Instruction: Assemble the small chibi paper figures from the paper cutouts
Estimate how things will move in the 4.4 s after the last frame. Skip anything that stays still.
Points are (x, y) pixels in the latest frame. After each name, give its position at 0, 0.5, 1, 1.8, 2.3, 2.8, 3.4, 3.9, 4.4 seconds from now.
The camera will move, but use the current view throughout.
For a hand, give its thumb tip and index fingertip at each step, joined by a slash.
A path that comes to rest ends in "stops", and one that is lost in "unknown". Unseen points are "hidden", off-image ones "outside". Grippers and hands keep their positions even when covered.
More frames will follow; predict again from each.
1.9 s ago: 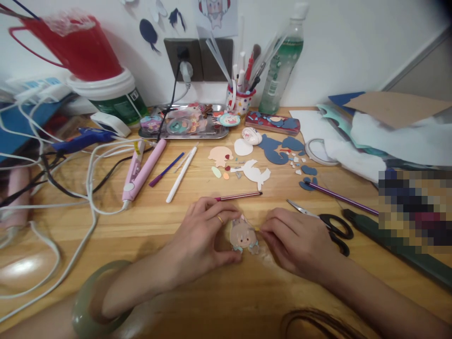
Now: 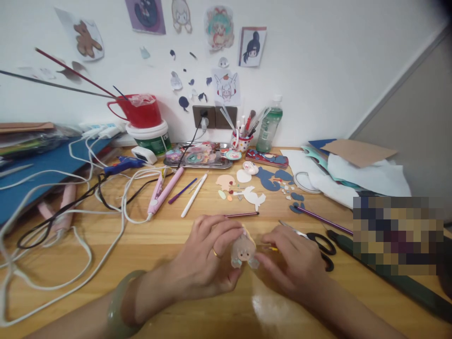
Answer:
yellow tweezers: (270, 248) (265, 257) (277, 239) (267, 245) (276, 240) (276, 242) (260, 244) (255, 250) (253, 252)
left hand: (236, 263)/(245, 234) (237, 269)/(244, 233) (239, 269)/(243, 234) (250, 283)/(239, 233) (237, 266)/(233, 230) (239, 264)/(236, 232) (240, 272)/(243, 230) (240, 270)/(244, 232) (241, 272)/(244, 234)
right hand: (259, 252)/(263, 245) (253, 255)/(250, 252) (267, 234)/(268, 238) (263, 244)/(262, 248) (255, 239)/(262, 258) (255, 244)/(268, 269) (262, 245)/(254, 242) (264, 251)/(257, 249) (265, 257)/(253, 254)

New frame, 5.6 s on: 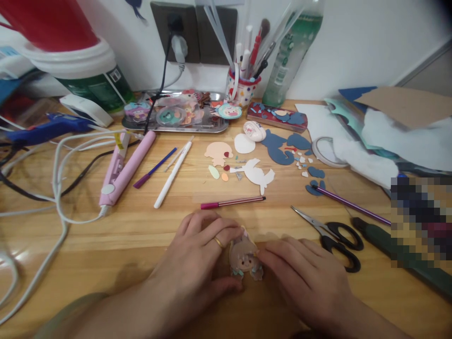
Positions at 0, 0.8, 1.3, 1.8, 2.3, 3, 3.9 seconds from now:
yellow tweezers: (257, 253) (260, 256) (261, 255) hidden hidden (260, 255) (266, 263)
right hand: (276, 264)/(258, 256) (279, 266)/(262, 256) (281, 266)/(262, 257) (280, 271)/(261, 261) (280, 266)/(264, 258) (277, 264)/(262, 258) (276, 262)/(270, 265)

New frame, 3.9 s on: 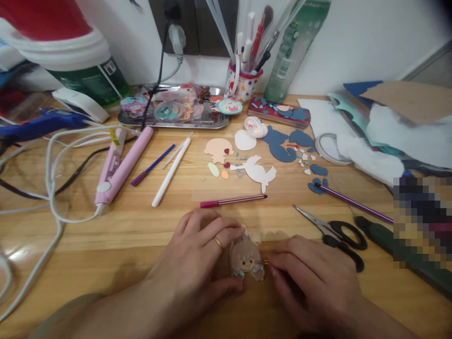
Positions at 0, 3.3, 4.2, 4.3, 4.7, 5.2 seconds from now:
yellow tweezers: (267, 263) (278, 227) stops
thin blue pen tool: (157, 161) hidden (321, 283) (325, 282) (317, 287) (316, 294)
small purple cap: (138, 179) hidden hidden hidden (200, 231) (200, 231)
right hand: (277, 262)/(271, 265) (373, 334)/outside (275, 274)/(278, 277) (276, 272)/(282, 277) (274, 276)/(280, 284) (267, 268)/(279, 279)

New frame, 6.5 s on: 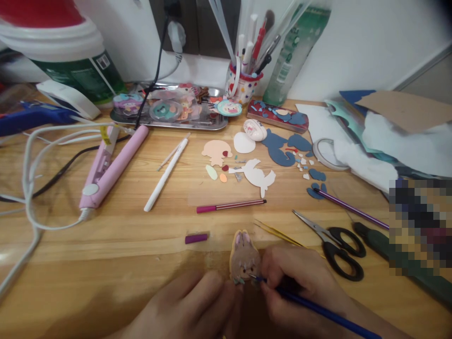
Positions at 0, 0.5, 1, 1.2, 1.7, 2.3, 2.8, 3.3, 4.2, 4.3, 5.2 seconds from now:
chibi paper figure with bunny ears: (244, 258) (244, 258) (244, 258) (244, 258) (244, 258) (244, 258) (247, 264) (252, 275) stops
thin blue pen tool: (319, 310) (321, 309) (319, 310) (318, 310) (321, 310) (327, 301) (356, 301) hidden hidden hidden outside
small purple cap: (196, 238) (196, 238) (196, 238) (196, 238) (196, 238) (196, 238) (196, 238) (196, 238) (243, 326) (243, 338) (193, 246)
right hand: (271, 280)/(280, 295) (268, 278)/(281, 293) (267, 277)/(278, 293) (267, 277)/(277, 296) (268, 276)/(279, 293) (267, 275)/(283, 289) (286, 258)/(306, 271) (429, 243)/outside unknown

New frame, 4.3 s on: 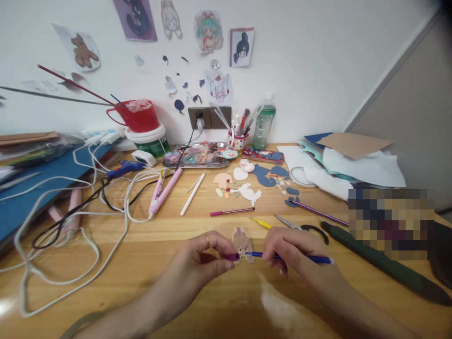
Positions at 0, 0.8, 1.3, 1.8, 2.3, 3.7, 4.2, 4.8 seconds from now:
yellow tweezers: (263, 223) (263, 223) (263, 223) (263, 223) (263, 223) (263, 223) (263, 223) (274, 229)
thin blue pen tool: (290, 257) (307, 224) (324, 209) (335, 213) (278, 227) (225, 252) (175, 183) (185, 194)
small purple cap: (232, 256) (208, 232) stops
left hand: (236, 262)/(234, 261) (185, 192)/(186, 193) (228, 190)/(231, 191) (230, 201)/(233, 203) (191, 229)/(195, 231) (225, 266)/(222, 263) (177, 191)/(174, 192) (229, 282)/(232, 277)
right hand: (274, 241)/(268, 268) (295, 205)/(292, 221) (314, 189)/(311, 203) (312, 198)/(298, 201) (272, 229)/(269, 231) (241, 278)/(230, 245) (250, 262)/(235, 256) (278, 215)/(273, 216)

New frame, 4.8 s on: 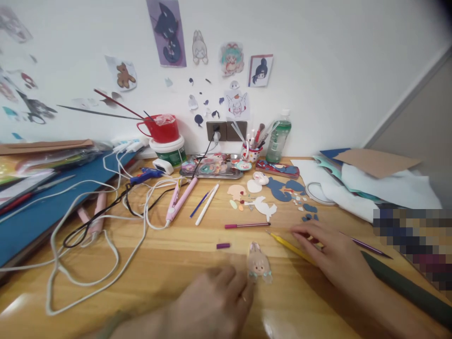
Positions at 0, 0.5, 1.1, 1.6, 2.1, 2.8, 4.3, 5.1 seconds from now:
yellow tweezers: (293, 248) (283, 241) (276, 237) (282, 240) (271, 239) (266, 248) hidden hidden
left hand: (247, 303)/(249, 297) (258, 334)/(263, 318) (241, 295)/(249, 283) (237, 301)/(247, 288) (239, 302)/(253, 280) (244, 279)/(254, 277) (251, 257)/(254, 254) (250, 257)/(254, 255)
right hand: (297, 233)/(292, 234) (294, 237)/(291, 242) (280, 258)/(277, 261) (283, 247)/(281, 250) (279, 244)/(273, 243) (273, 249)/(267, 247) (274, 260)/(263, 260) (273, 259)/(263, 258)

